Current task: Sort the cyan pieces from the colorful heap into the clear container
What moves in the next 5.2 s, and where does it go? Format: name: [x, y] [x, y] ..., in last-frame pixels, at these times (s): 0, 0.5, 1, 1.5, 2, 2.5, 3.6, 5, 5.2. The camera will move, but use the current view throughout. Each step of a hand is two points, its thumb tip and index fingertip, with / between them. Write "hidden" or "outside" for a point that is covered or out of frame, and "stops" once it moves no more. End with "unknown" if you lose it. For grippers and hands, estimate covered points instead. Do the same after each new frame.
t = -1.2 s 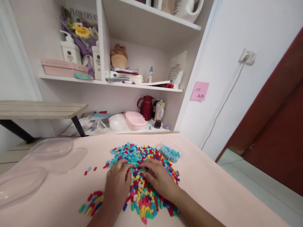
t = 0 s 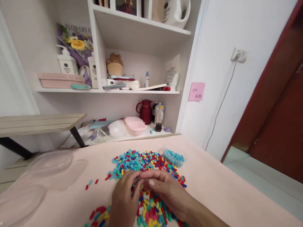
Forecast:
left hand: [139, 182]/[139, 175] [119, 169]/[120, 167] [127, 170]/[130, 167] [133, 176]/[136, 173] [132, 175]/[135, 173] [134, 177]/[136, 173] [121, 179]/[128, 174] [126, 179]/[133, 178] [126, 180]/[133, 177]
right hand: [150, 184]/[142, 178] [150, 176]/[146, 175] [148, 192]/[144, 194] [151, 188]/[145, 186] [151, 187]/[144, 187] [151, 180]/[147, 179] [139, 211]/[132, 213] [168, 158]/[162, 157] [165, 162]/[160, 162]

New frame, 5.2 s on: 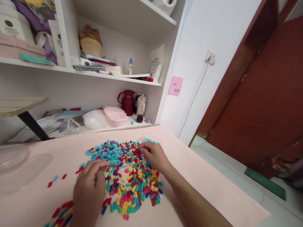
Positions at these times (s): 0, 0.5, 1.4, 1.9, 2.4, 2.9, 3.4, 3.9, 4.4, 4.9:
left hand: [100, 170]/[109, 166] [92, 173]/[101, 167] [105, 182]/[120, 180] [105, 178]/[114, 182] [107, 174]/[116, 175] [107, 170]/[116, 166] [106, 180]/[117, 185] [107, 182]/[120, 181] [108, 182]/[119, 189] [110, 172]/[117, 164]
right hand: [143, 149]/[138, 149] [126, 178]/[110, 173] [132, 172]/[126, 171] [131, 171]/[124, 169] [127, 171]/[124, 171] [131, 156]/[130, 157] [128, 174]/[125, 178] [128, 179]/[124, 181] [127, 183]/[122, 185] [131, 164]/[129, 167]

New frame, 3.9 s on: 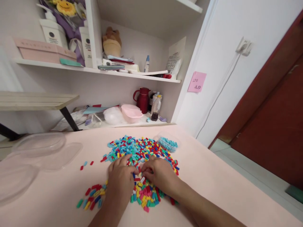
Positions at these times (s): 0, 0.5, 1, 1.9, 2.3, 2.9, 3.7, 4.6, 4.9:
small cyan piece: hidden hidden hidden hidden [144, 160] [153, 165] [149, 169] [142, 161] [141, 162]
left hand: [127, 172]/[138, 174] [128, 173]/[137, 181] [129, 164]/[135, 158] [130, 164]/[137, 162] [139, 164]/[141, 153] [141, 166]/[144, 157] [139, 167]/[145, 164] [136, 162]/[140, 160] [135, 163]/[140, 159]
right hand: [146, 173]/[142, 174] [145, 176]/[140, 178] [149, 159]/[147, 162] [148, 169]/[143, 171] [145, 158]/[146, 161] [152, 146]/[145, 153] [158, 144]/[144, 149] [149, 154]/[142, 153] [142, 163]/[141, 160]

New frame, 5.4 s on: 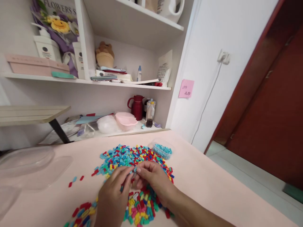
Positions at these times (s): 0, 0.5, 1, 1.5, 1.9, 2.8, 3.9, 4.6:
small cyan piece: [135, 170] [167, 138] hidden hidden hidden hidden hidden hidden
left hand: [129, 175]/[133, 168] [126, 174]/[127, 165] [124, 172]/[126, 165] [130, 175]/[132, 165] [129, 175]/[127, 157] [129, 176]/[133, 160] [53, 168]/[53, 160] [92, 169]/[93, 163]
right hand: [137, 166]/[136, 174] [169, 140]/[168, 137] [151, 154]/[147, 152] [135, 175]/[132, 168] [135, 177]/[129, 168] [136, 172]/[134, 172] [128, 207]/[117, 196] [140, 172]/[133, 171]

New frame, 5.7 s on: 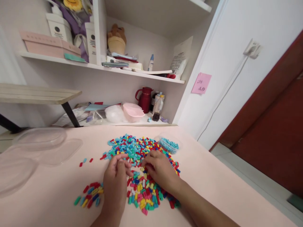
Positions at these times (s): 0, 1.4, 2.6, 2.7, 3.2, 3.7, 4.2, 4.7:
small cyan piece: hidden [139, 169] hidden hidden hidden [140, 163] [140, 162] [146, 157]
left hand: [124, 159]/[127, 157] [127, 159]/[129, 157] [134, 159]/[134, 158] [134, 159]/[134, 158] [134, 160]/[135, 158] [138, 161]/[138, 159] [139, 159]/[133, 154] [133, 157]/[130, 153]
right hand: [148, 166]/[141, 167] [142, 169]/[139, 171] [144, 171]/[142, 173] [143, 174]/[142, 174] [142, 169]/[142, 171] [142, 164]/[142, 163] [140, 165]/[138, 159] [145, 159]/[145, 154]

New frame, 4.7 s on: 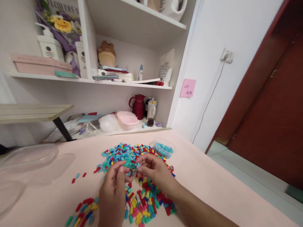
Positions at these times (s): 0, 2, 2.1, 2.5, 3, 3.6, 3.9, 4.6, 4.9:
right hand: [137, 167]/[138, 163] [130, 192]/[118, 183] [127, 195]/[113, 187] outside [127, 171]/[122, 169] [148, 160]/[144, 159] [146, 162]/[142, 162] [140, 175]/[136, 175] [137, 168]/[136, 171]

